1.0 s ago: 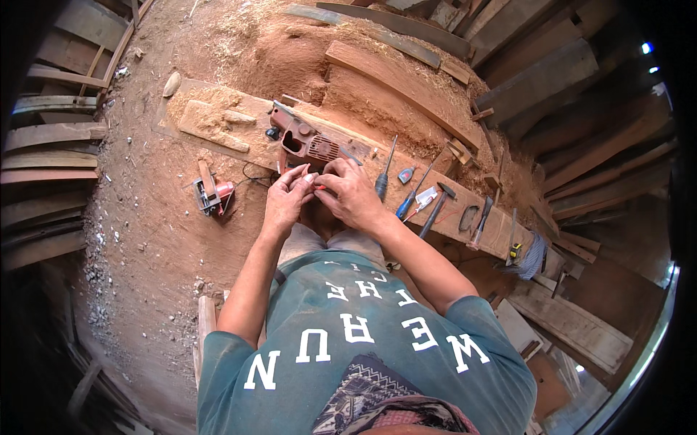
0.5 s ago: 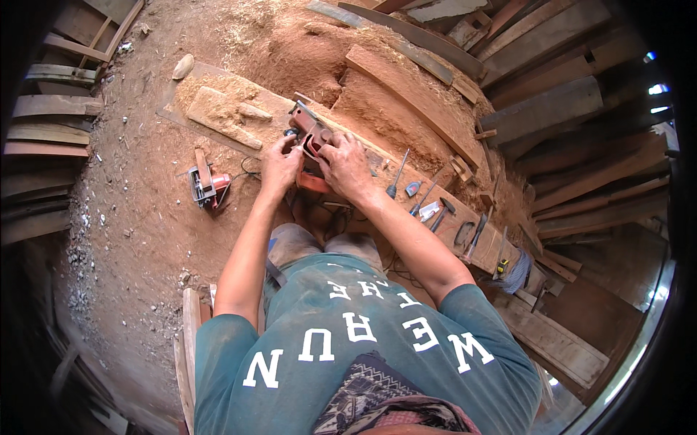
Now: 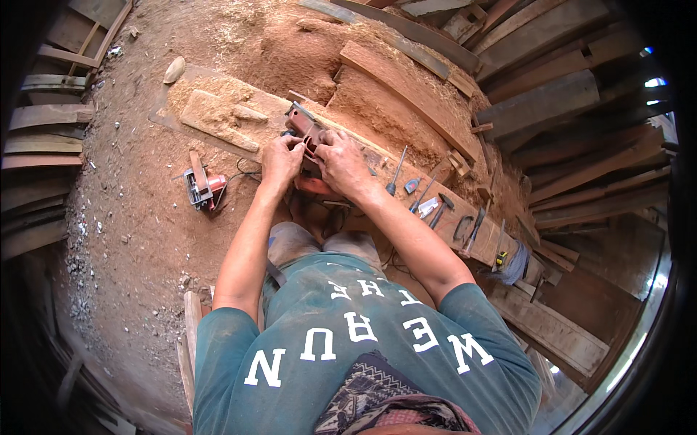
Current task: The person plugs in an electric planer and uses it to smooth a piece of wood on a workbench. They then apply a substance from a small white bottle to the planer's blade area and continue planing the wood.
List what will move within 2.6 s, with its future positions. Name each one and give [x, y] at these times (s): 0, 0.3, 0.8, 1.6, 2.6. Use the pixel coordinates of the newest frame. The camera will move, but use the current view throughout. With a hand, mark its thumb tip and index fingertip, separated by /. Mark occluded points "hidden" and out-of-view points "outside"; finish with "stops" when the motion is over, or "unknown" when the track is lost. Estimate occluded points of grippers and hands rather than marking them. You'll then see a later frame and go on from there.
left hand: [301, 144]/[299, 142] [301, 144]/[301, 143] [297, 150]/[300, 139] [306, 152]/[310, 150] [303, 157]/[313, 149]
right hand: [321, 158]/[320, 156] [319, 159]/[318, 159] [318, 162]/[316, 159] [330, 152]/[327, 142] [323, 165]/[326, 160]

